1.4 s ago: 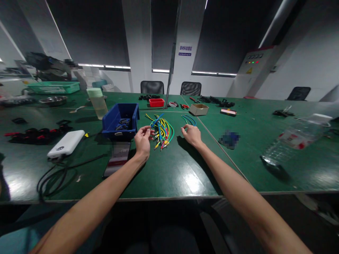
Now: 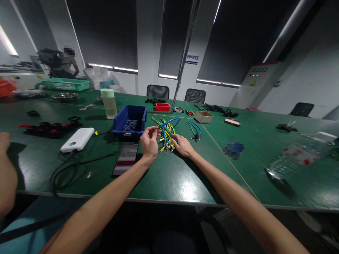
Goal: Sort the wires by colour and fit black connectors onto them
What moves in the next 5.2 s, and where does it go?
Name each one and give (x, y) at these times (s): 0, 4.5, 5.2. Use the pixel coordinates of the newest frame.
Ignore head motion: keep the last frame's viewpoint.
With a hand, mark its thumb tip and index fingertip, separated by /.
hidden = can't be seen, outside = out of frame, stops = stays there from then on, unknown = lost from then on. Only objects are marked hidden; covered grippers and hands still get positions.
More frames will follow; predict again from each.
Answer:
blue wire with metal terminals: (169, 121) (194, 125) (194, 126)
right hand: (172, 140)/(172, 136) (184, 133)/(185, 135) (184, 133)/(185, 135)

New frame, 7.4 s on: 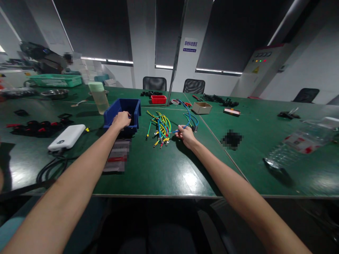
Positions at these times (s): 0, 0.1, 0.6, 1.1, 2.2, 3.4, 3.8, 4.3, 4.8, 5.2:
blue wire with metal terminals: (189, 118) (190, 118) (190, 118) (190, 118) (190, 118) (190, 114) (195, 110) (190, 121) (193, 117) (192, 117)
small black connector: hidden hidden hidden hidden (143, 113) (159, 139) stops

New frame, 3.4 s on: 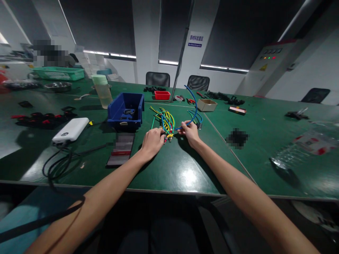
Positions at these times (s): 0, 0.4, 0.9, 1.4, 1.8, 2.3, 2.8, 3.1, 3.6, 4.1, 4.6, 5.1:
blue wire with metal terminals: (196, 110) (202, 106) (196, 116) (199, 113) (199, 112) (199, 112) (200, 111) (199, 111) (199, 110) (197, 109) stops

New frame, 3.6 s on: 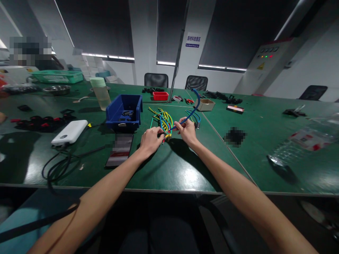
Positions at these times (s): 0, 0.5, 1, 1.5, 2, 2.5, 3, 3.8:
blue wire with metal terminals: (195, 110) (193, 109) (193, 108) (192, 108) (190, 109) (185, 111) (193, 109) (194, 108)
left hand: (163, 135)/(163, 134) (163, 136)/(164, 135) (164, 136)/(164, 135) (165, 136)/(165, 136) (165, 137)/(165, 136) (165, 137)/(166, 137) (167, 137)/(170, 132) (168, 138)/(170, 132)
right hand: (174, 122)/(179, 124) (174, 123)/(178, 124) (173, 123)/(178, 124) (173, 124)/(177, 125) (172, 125)/(176, 126) (170, 127)/(173, 128) (173, 124)/(177, 125) (173, 124)/(177, 126)

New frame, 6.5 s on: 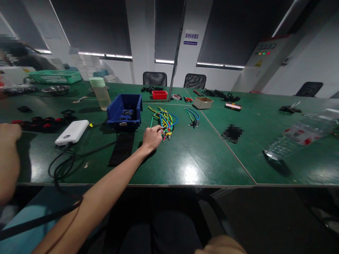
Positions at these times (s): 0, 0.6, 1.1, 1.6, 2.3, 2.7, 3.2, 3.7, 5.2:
blue wire with metal terminals: (175, 121) (176, 120) (174, 119) (173, 116) (174, 114) (177, 113) (186, 104) (180, 108) (197, 112)
small black connector: (160, 130) (160, 130) (159, 129) (159, 129) hidden hidden (167, 130) (168, 131) hidden

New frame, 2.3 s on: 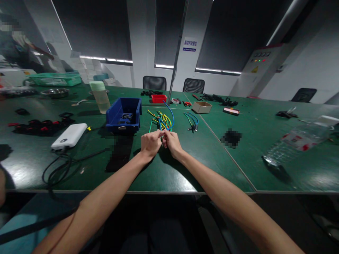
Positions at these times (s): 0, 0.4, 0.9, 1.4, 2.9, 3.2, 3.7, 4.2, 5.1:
blue wire with metal terminals: (173, 119) (176, 117) (185, 108) (179, 113) (196, 117) (195, 117) (193, 118) (191, 116) (191, 116)
left hand: (161, 135)/(165, 134) (164, 134)/(163, 132) (164, 137)/(165, 136) (167, 138)/(169, 138) (165, 141)/(165, 140) (163, 140)/(163, 139) (163, 140)/(163, 138) (159, 133)/(161, 132) (158, 129)/(157, 128)
right hand: (165, 129)/(163, 139) (167, 128)/(166, 139) (171, 130)/(170, 138) (172, 133)/(173, 140) (194, 126)/(194, 130) (195, 127)/(197, 131) (194, 127)/(195, 131) (196, 127)/(196, 131) (183, 128)/(184, 131)

